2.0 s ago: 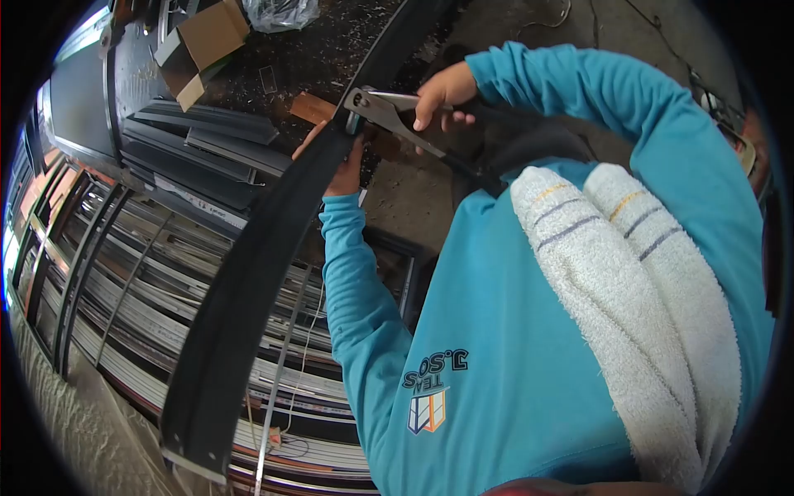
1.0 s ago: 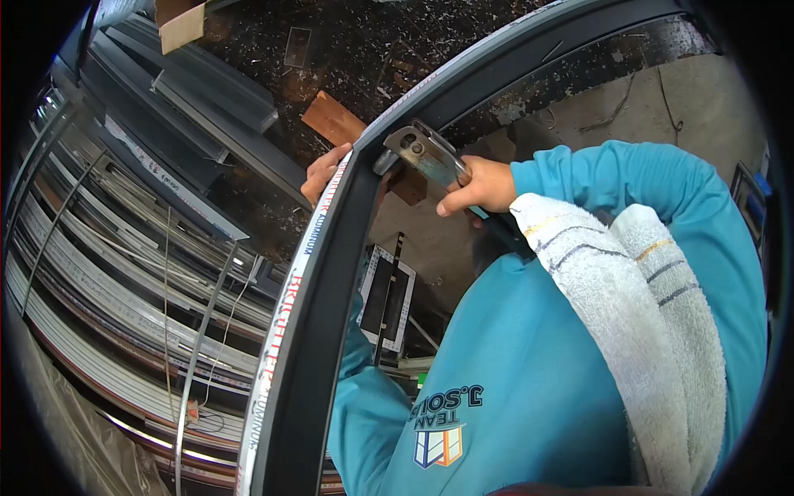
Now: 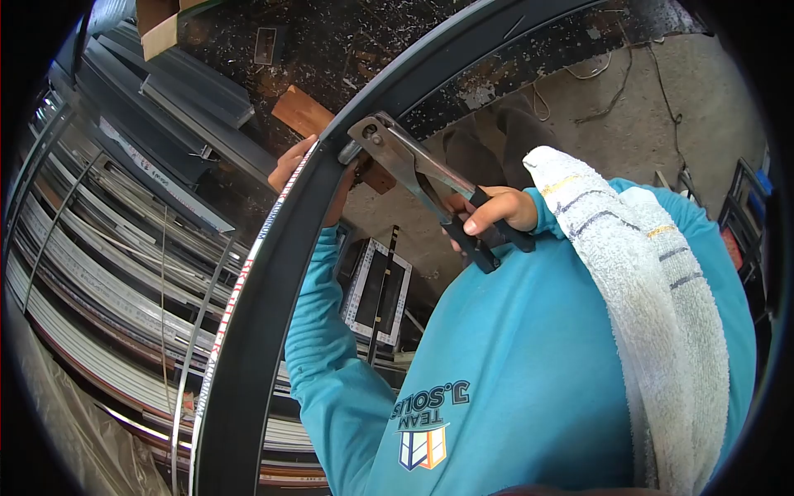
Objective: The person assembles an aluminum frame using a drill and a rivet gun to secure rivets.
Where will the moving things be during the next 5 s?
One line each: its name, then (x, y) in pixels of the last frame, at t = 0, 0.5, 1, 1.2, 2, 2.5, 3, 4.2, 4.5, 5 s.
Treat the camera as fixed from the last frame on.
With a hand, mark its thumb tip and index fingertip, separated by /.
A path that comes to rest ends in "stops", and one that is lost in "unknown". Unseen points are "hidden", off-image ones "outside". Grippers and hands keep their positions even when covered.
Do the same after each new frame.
dark L-shaped aluminum frame: (330, 149) (334, 150) (332, 146) (337, 135) (331, 132) (323, 130) (320, 131) (297, 425) outside hidden
hand rivet gun: (424, 176) (465, 176) (760, 209) hidden hidden hidden outside stops
left hand: (358, 162)/(307, 149) (358, 161)/(318, 143) (358, 162)/(329, 144) (347, 163)/(327, 147) (314, 145)/(306, 131) (341, 168)/(301, 145) (373, 153)/(306, 137) (399, 421)/(280, 387) outside unknown
right hand: (472, 233)/(447, 229) (511, 204)/(501, 187) unknown

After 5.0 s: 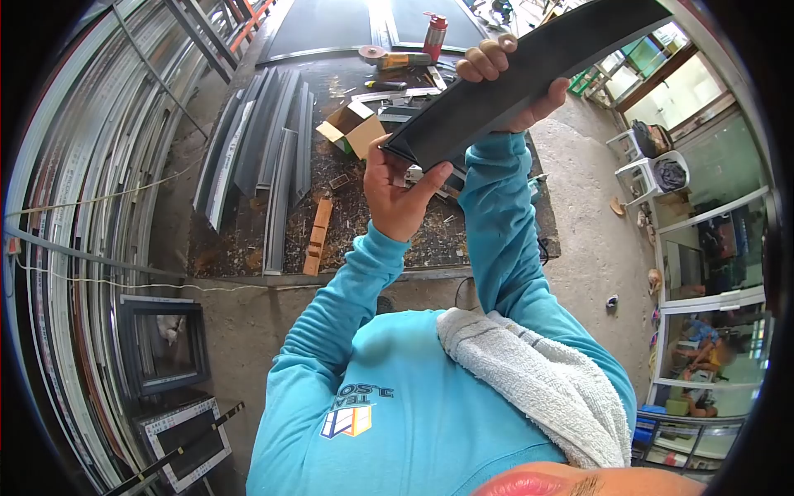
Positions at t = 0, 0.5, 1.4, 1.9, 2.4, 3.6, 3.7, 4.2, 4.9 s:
dark L-shaped aluminum frame: (424, 143) (420, 147) (362, 174) (318, 232) stops
green electric drill: (533, 188) (533, 188) (533, 188) (533, 188) (533, 188) (511, 201) (509, 202) (463, 216) (388, 213)
left hand: (448, 169)/(412, 135) (438, 176)/(406, 143) (374, 199)/(351, 175) (315, 249)/(313, 231) (310, 242)/(312, 229) (322, 243)/(318, 218) stops
right hand: (572, 90)/(517, 45) (564, 94)/(503, 49) (400, 198)/(387, 157) (359, 241)/(352, 222) (353, 247)/(345, 224) (514, 201)/(548, 187) (512, 197)/(544, 183) (505, 234)/(486, 222) (399, 240)/(380, 218)

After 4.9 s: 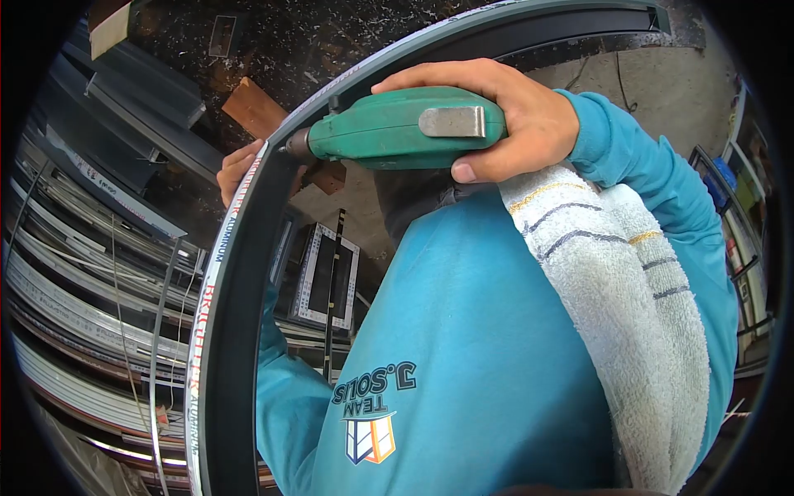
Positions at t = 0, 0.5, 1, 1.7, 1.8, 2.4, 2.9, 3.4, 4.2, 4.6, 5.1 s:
dark L-shaped aluminum frame: (279, 151) (278, 151) (276, 149) (278, 147) (281, 149) (380, 113) (380, 113) (380, 113) (380, 113) (380, 113) (291, 149)
hand rivet gun: hidden hidden hidden hidden hidden hidden hidden hidden (762, 187) (614, 213) (385, 188)
green electric drill: (407, 129) (397, 131) (388, 135) (459, 134) (598, 102) hidden hidden hidden hidden hidden hidden
left hand: (306, 160)/(251, 152) (307, 157)/(252, 154) (307, 159)/(254, 155) (301, 158)/(255, 155) (300, 159)/(254, 154) outside outside unknown
right hand: (470, 168)/(381, 97) (447, 172)/(379, 113) (432, 185)/(363, 111) (539, 201)/(432, 82) (664, 218)/(592, 56) unknown

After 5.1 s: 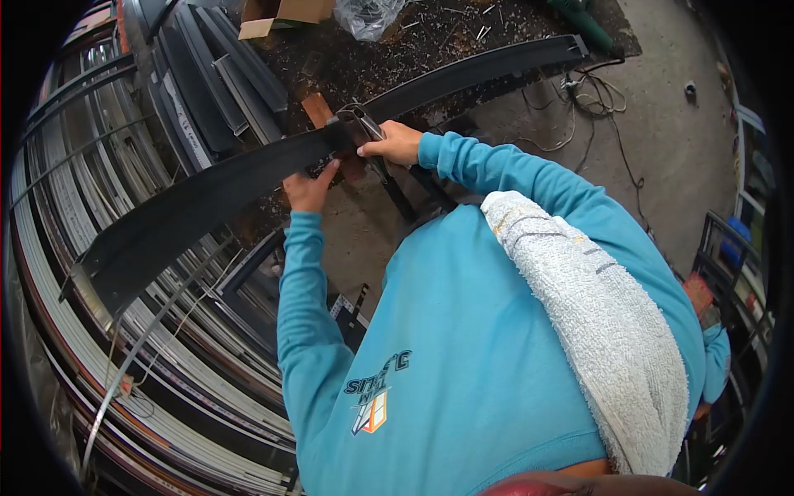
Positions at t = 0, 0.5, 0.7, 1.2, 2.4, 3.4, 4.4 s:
dark L-shaped aluminum frame: (335, 136) (324, 138) (321, 141) (323, 139) (316, 137) (327, 133) (334, 141)
hand rivet gun: (387, 155) (378, 163) (379, 167) (368, 169) (340, 182) (450, 182) outside
left hand: (331, 156)/(309, 145) (339, 152)/(329, 140) (342, 154)/(330, 139) (341, 152)/(328, 137) (333, 149)/(325, 133) (343, 152)/(328, 135) (342, 157)/(324, 140)
right hand: (361, 154)/(374, 154) (358, 169)/(367, 166) (358, 170)/(366, 167) (350, 162)/(358, 171) (320, 223)/(325, 232) (461, 224)/(461, 211) (460, 103)/(428, 70)

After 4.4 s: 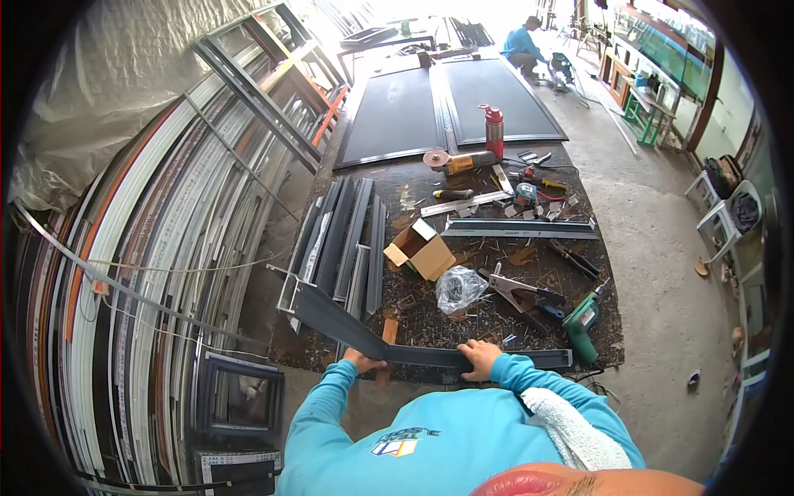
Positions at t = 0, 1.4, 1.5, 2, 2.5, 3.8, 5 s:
dark L-shaped aluminum frame: (385, 353) (385, 247) (383, 253) (476, 186) (548, 215) (485, 255) (464, 226)
wooden block: (390, 332) (352, 301) (353, 306) (371, 332) (377, 330) hidden hidden
left hand: (383, 365)/(380, 349) (326, 283)/(348, 294) (330, 294)/(354, 300) (358, 341)/(367, 333) (375, 337)/(362, 326) (505, 266)/(486, 239) (469, 203)/(456, 209)
right hand: (467, 375)/(462, 348) (460, 354)/(473, 324) (466, 353)/(479, 325) (495, 328)/(500, 302) (453, 324)/(456, 302) (494, 243)/(486, 238) (466, 189)/(457, 202)

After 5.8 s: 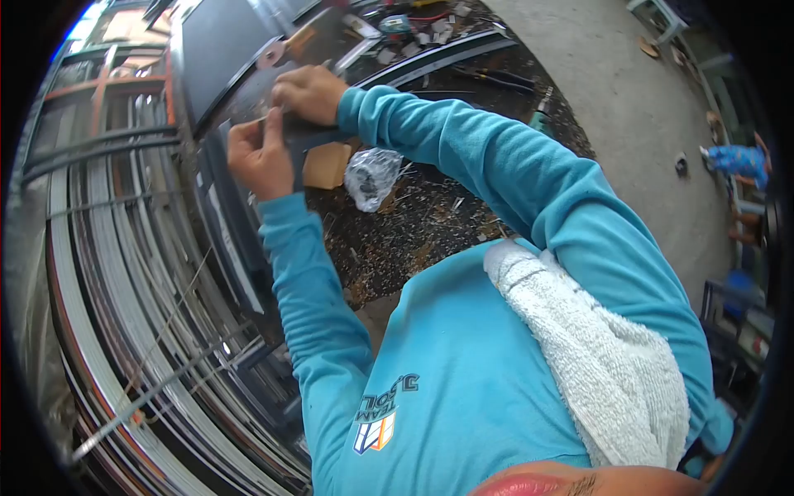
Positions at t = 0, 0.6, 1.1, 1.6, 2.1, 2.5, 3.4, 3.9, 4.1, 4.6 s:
dark L-shaped aluminum frame: (290, 133) (201, 255) (268, 345) (343, 323) (342, 313) (350, 318) (354, 328) (352, 335) (354, 336) (339, 312)
pliers with black and yellow handles: (496, 78) (496, 78) (496, 78) (496, 78) (502, 106) (489, 85) (446, 301) (408, 305) (395, 310) (338, 304)
left hand: (272, 109)/(266, 127) (144, 264)/(162, 254) (219, 355)/(219, 336) (341, 311)/(321, 307) (339, 304)/(321, 298) (351, 313)/(334, 306) (390, 335)/(340, 308) (375, 336)/(342, 313) (376, 340)/(345, 316) (363, 314)/(327, 296)
right hand: (279, 100)/(279, 100) (585, 247)/(584, 240) (559, 101)/(554, 98) (505, 85)/(494, 60) (520, 104)/(503, 93) (487, 66)/(488, 61) (534, 337)/(488, 201) (476, 374)/(423, 205) (434, 361)/(387, 220) (338, 335)/(312, 290)

